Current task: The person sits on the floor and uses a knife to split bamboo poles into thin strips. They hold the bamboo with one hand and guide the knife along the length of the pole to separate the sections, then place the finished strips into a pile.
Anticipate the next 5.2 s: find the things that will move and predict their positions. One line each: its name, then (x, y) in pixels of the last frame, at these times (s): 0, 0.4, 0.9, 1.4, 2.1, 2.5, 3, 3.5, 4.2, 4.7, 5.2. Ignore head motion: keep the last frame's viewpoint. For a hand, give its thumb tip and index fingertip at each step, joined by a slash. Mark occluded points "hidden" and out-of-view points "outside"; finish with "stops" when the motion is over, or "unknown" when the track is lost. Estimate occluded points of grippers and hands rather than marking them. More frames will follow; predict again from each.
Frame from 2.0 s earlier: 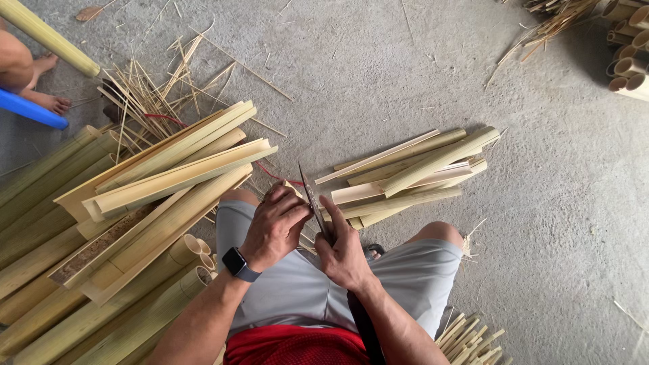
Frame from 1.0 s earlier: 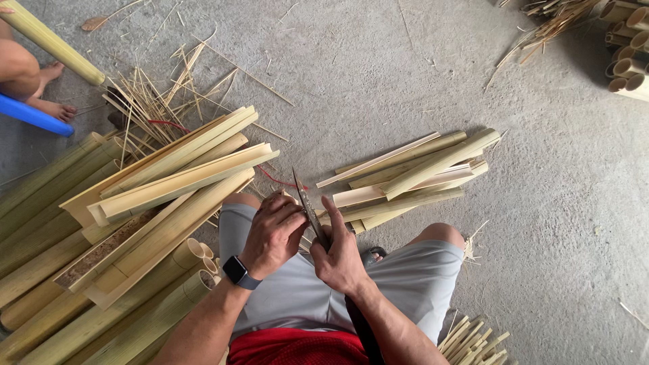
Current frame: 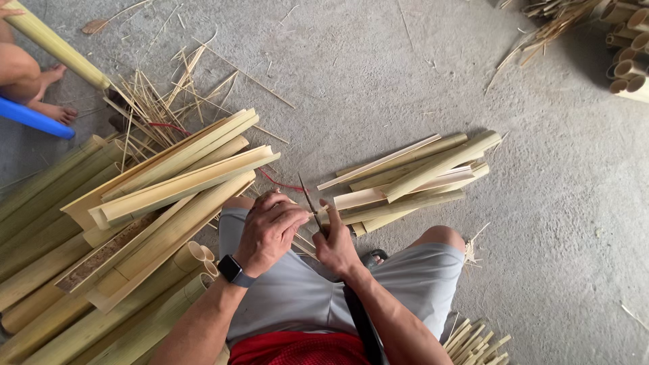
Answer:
long knife with black handle: (317, 218) (314, 220) (312, 223) (321, 215) (314, 220) (317, 227) (315, 216) (371, 236) (316, 231) (316, 229) (326, 211)
split bamboo section: (294, 206) (294, 208) (295, 213) (296, 209) (299, 210) (304, 220) (302, 213) (305, 223) (304, 225) (305, 222) (312, 211)
thin bamboo strip: hidden hidden hidden hidden hidden hidden (328, 203) (346, 193) (379, 168) stops
left hand: (304, 219)/(306, 214) (306, 225)/(306, 221) (303, 228)/(307, 222) (299, 218)/(304, 212) (309, 228)/(309, 225) (308, 232)/(310, 229) (303, 221)/(299, 217) (301, 223)/(302, 217) (306, 233)/(309, 226) (308, 231)/(312, 226) (308, 214)/(307, 210)
right hand: (322, 235)/(325, 198) (321, 248)/(334, 197) (319, 251)/(328, 200) (325, 236)/(343, 194) (323, 251)/(344, 197) (324, 256)/(339, 201) (324, 244)/(343, 194) (360, 216)/(369, 183) (322, 259)/(325, 214) (321, 256)/(320, 213) (327, 229)/(332, 196)

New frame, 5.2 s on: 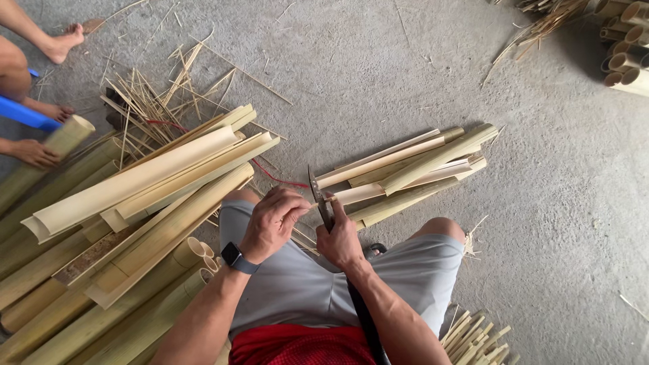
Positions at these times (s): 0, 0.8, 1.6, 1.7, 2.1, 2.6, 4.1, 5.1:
long knife with black handle: (323, 208) (311, 214) (312, 212) (309, 211) (308, 213) (308, 216) (347, 199) (310, 218)
right hand: (324, 225)/(329, 193) (318, 242)/(322, 194) (321, 239)/(331, 191) (318, 239)/(331, 189) (317, 241)/(330, 190) (317, 249)/(327, 192) (337, 215)/(341, 207) (318, 248)/(316, 204)

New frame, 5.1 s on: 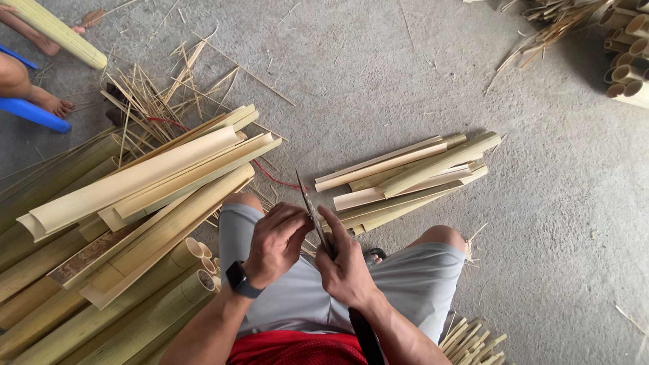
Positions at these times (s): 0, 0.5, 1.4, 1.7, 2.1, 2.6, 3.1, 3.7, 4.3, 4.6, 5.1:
left hand: (307, 225)/(311, 218) (312, 216)/(309, 209) (311, 220)/(313, 211) (312, 224)/(313, 218) (311, 217)/(309, 209) (309, 219)/(310, 211) (306, 229)/(306, 224) (308, 220)/(310, 212) (308, 221)/(311, 212) (317, 216)/(315, 211) (305, 224)/(305, 203)
right hand: (325, 254)/(324, 209) (325, 238)/(325, 199) (324, 247)/(330, 200) (328, 251)/(331, 203) (326, 236)/(333, 196) (326, 246)/(339, 194) (329, 259)/(337, 205) (326, 247)/(341, 195) (324, 247)/(342, 195) (323, 242)/(338, 193) (322, 235)/(333, 202)

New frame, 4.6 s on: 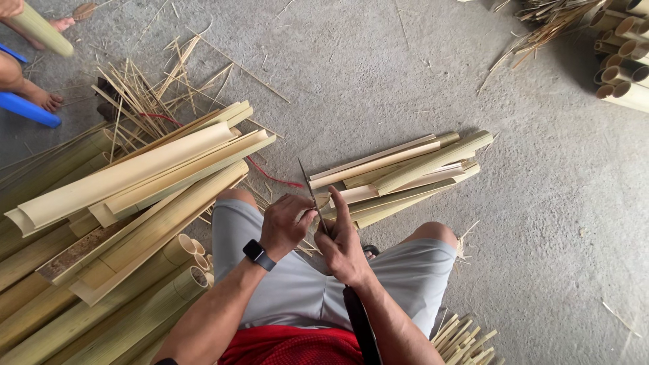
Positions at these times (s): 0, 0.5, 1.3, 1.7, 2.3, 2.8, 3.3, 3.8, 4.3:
long knife with black handle: (318, 211) (318, 213) (343, 271) (339, 266) (344, 267) (351, 259) (366, 237) (354, 209) (337, 200)
split bamboo section: (315, 209) (315, 213) (336, 202) (335, 203) (357, 205) (366, 201) (380, 162) stops
left hand: (314, 211)/(312, 205) (303, 218)/(302, 198) (333, 205)/(331, 195) (330, 205)/(327, 203) (342, 210)/(343, 209) (342, 203)/(345, 199) (280, 160)/(281, 152) (192, 204)/(178, 196) (94, 221)/(87, 211)
right hand: (321, 236)/(335, 187) (319, 230)/(329, 197) (314, 211)/(315, 211) (319, 216)/(324, 212) (326, 214)/(327, 211) (330, 213)/(329, 211) (355, 210)/(355, 208) (343, 197)/(342, 181) (330, 208)/(330, 190)

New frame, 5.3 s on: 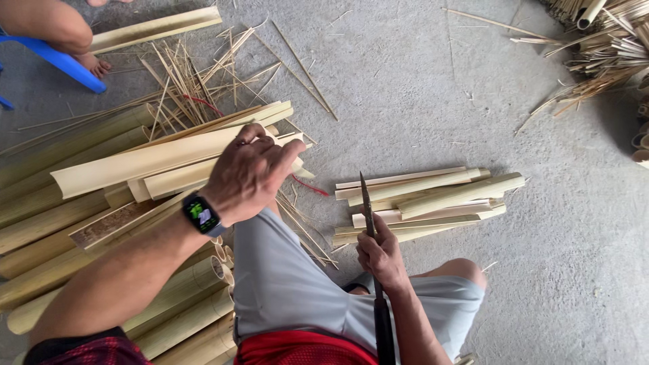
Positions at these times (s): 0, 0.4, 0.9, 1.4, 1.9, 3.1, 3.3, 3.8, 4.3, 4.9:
long knife with black handle: (370, 228) (367, 227) (349, 226) (347, 227) (346, 226) (348, 226) (347, 227) (348, 225) (347, 229) (355, 234)
pale half-round bamboo section: (272, 147) (321, 181) (334, 196) (340, 190) (341, 191) (349, 195) (347, 193) (346, 191) (344, 199) (356, 204)
left hand: (282, 156)/(297, 144) (326, 190)/(327, 171) (335, 217)/(334, 209) (337, 212)/(338, 202) (337, 215)/(338, 208) (339, 219)/(343, 212) (338, 218)/(344, 208) (340, 218)/(340, 212) (336, 219)/(340, 212) (343, 229)/(345, 222)
right hand: (362, 238)/(360, 211) (359, 241)/(356, 213) (351, 248)/(352, 202) (346, 248)/(355, 201) (343, 240)/(347, 196) (348, 249)/(361, 204) (348, 247)/(362, 201) (347, 242)/(354, 201) (349, 250)/(365, 202) (355, 256)/(369, 205)

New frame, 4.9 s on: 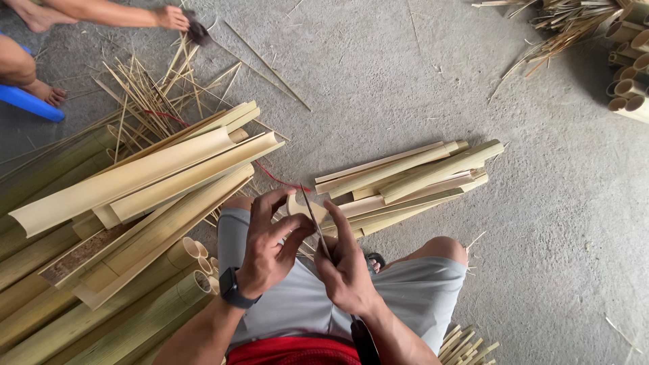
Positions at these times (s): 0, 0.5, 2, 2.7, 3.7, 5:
long knife with black handle: (320, 235) (321, 228) (333, 226) (347, 236) (381, 255) (335, 254)
pale half-round bamboo section: (302, 208) (297, 207) (298, 207) (303, 223) (308, 236) (314, 239)
thin pale bamboo strip: hidden hidden (339, 206) (389, 223) stops
left hand: (307, 233)/(307, 226) (301, 224)/(305, 217) (305, 222)/(307, 217) (307, 234)/(309, 229) (307, 232)/(307, 228) (327, 250)/(329, 243)
right hand: (322, 258)/(331, 204) (322, 244)/(330, 200) (333, 236)/(335, 208) (339, 253)/(337, 224) (372, 268)/(371, 234) (336, 279)/(341, 233)

